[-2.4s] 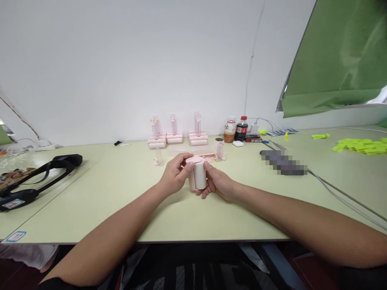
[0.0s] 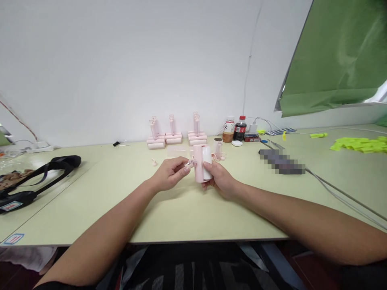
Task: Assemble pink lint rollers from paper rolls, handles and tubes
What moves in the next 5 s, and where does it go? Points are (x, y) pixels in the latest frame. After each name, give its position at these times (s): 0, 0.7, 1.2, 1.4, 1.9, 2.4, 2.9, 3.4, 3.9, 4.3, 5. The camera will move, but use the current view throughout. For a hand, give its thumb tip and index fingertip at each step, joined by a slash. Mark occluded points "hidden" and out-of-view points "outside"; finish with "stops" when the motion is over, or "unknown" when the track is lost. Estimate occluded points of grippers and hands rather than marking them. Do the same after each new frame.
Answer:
left hand: (189, 169)/(191, 168) (188, 167)/(188, 170) (189, 168)/(188, 170) (189, 169)/(188, 169) (187, 166)/(186, 170) (189, 169)/(187, 172) (190, 170)/(187, 175) stops
right hand: (202, 162)/(199, 168) (204, 160)/(200, 168) (204, 161)/(199, 168) (204, 161)/(199, 167) (202, 164)/(201, 169) (198, 165)/(201, 168) (197, 168)/(200, 171) stops

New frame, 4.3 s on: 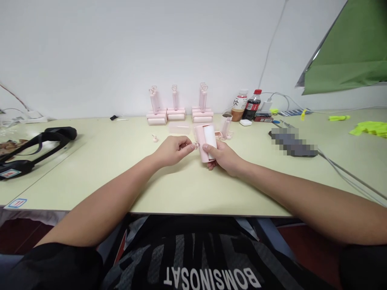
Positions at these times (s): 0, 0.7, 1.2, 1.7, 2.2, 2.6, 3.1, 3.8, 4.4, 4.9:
pink lint roller head with white roll: (206, 143) (207, 144) (205, 145) (211, 137) (221, 152) (225, 149) (244, 155) (260, 149) (218, 143) (194, 139)
clear pink roller handle: (192, 147) (192, 146) (191, 148) (195, 149) (196, 150) (199, 145) (209, 148) (218, 149) (217, 158) (217, 164)
small pink handle plug: (155, 138) (155, 138) (155, 138) (155, 138) (155, 138) (170, 141) (192, 145) (194, 151) (212, 167) (227, 180)
left hand: (196, 146)/(190, 152) (197, 147)/(190, 152) (196, 149)/(190, 153) (197, 140)/(191, 145) (193, 137)/(190, 139) (162, 142)/(159, 141) (195, 138)/(193, 150) (202, 156)/(195, 159) (193, 144)/(193, 136) (175, 138)/(171, 136)
right hand: (202, 145)/(204, 148) (200, 146)/(205, 148) (200, 154)/(204, 149) (221, 136)/(204, 143) (201, 159)/(192, 148) (205, 153)/(196, 142) (206, 152)/(201, 146) (215, 148)/(206, 145) unknown

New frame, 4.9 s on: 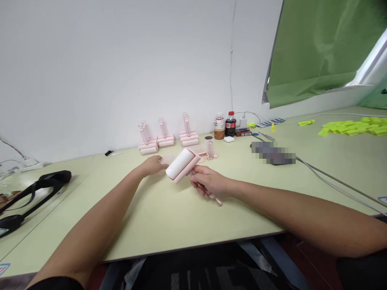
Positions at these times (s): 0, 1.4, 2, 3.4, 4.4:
pink lint roller head with white roll: (183, 165) (174, 146) (188, 141) stops
clear pink roller handle: (204, 187) (168, 129) (186, 125) (188, 130) (188, 130)
small pink handle plug: (219, 201) (162, 114) hidden hidden hidden
clear roller cover: (169, 160) (174, 150) hidden hidden hidden
white paper roll: (209, 143) (209, 143) (209, 143) (209, 144) (223, 126)
left hand: (168, 165)/(164, 163) (170, 150)/(167, 144) (183, 141)/(181, 141) (196, 159)/(193, 149) (194, 159)/(193, 148)
right hand: (190, 179)/(193, 182) (182, 174)/(178, 180) (176, 184)/(176, 188) (219, 146)/(208, 138) (231, 122)/(232, 123)

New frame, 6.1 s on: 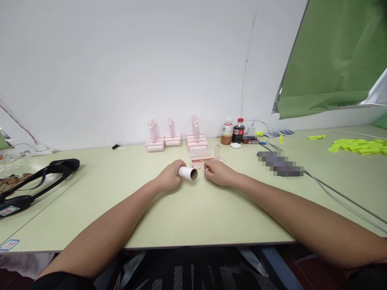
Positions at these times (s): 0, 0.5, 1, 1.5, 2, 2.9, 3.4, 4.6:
white paper roll: (187, 173) (185, 166) (188, 170) (195, 172) (198, 175) (181, 166) (185, 172) (186, 165)
left hand: (177, 178)/(185, 171) (177, 175)/(181, 166) (181, 180)/(185, 172) (189, 184)/(191, 176) (201, 186)/(201, 178) (188, 164)/(179, 154) (182, 158)/(173, 162) (179, 159)/(179, 160)
right hand: (207, 172)/(207, 174) (214, 177)/(213, 178) (209, 164)/(205, 159) (203, 163)/(196, 161) (207, 161)/(194, 154) (199, 178)/(195, 172) (202, 182)/(196, 176) (198, 171)/(206, 173)

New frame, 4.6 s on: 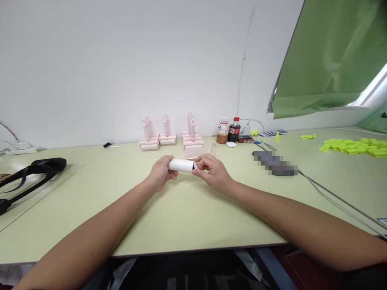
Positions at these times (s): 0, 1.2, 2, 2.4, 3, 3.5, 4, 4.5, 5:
white paper roll: (181, 165) (185, 165) (188, 169) (184, 170) (181, 169) (177, 167) (178, 167) (181, 169) (185, 172)
pink roller frame: hidden hidden hidden hidden (200, 160) (197, 175) (190, 181) (192, 190) (191, 187)
left hand: (174, 158)/(174, 159) (176, 159)/(182, 164) (197, 175)/(190, 176) (191, 169)/(183, 155) (187, 169)/(183, 157) (183, 165)/(177, 153) (184, 164)/(178, 154) (183, 165)/(180, 155) (188, 169)/(186, 159)
right hand: (194, 171)/(201, 173) (196, 168)/(200, 171) (199, 166)/(199, 156) (194, 176)/(188, 157) (212, 163)/(207, 161) (210, 168)/(208, 170) (203, 172)/(198, 172) (200, 174)/(206, 175) (198, 173)/(201, 169)

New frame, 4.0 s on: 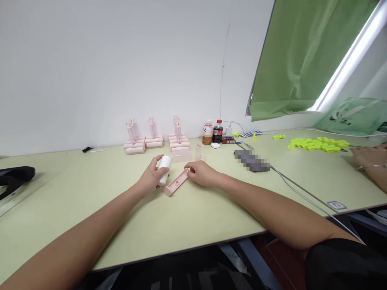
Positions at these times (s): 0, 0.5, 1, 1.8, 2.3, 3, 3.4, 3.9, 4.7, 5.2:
white paper roll: (164, 170) (167, 171) (171, 175) (172, 175) (174, 174) (173, 174) (173, 174) (171, 173) (161, 166) (155, 163)
pink roller frame: (177, 183) (178, 192) (177, 189) (180, 187) (180, 181) (181, 177) (182, 174) (180, 172) (167, 170) (162, 164)
clear pink roller handle: (198, 152) (198, 152) (198, 152) (198, 152) (198, 152) (198, 152) (198, 152) (198, 152) (198, 154) (190, 158)
left hand: (169, 167)/(164, 156) (169, 167)/(166, 158) (174, 171)/(172, 161) (176, 178)/(175, 161) (169, 183)/(178, 161) (177, 182)/(180, 164) (178, 182)/(181, 165) (178, 177)/(177, 168) (165, 161)/(164, 161) (155, 153)/(160, 158)
right hand: (189, 173)/(185, 173) (186, 175)/(192, 176) (184, 175)/(187, 171) (180, 170)/(182, 169) (180, 165)/(174, 173) (178, 172)/(183, 173) (177, 171)/(182, 172) (177, 171)/(176, 170) (195, 162)/(193, 153) (189, 162)/(181, 159)

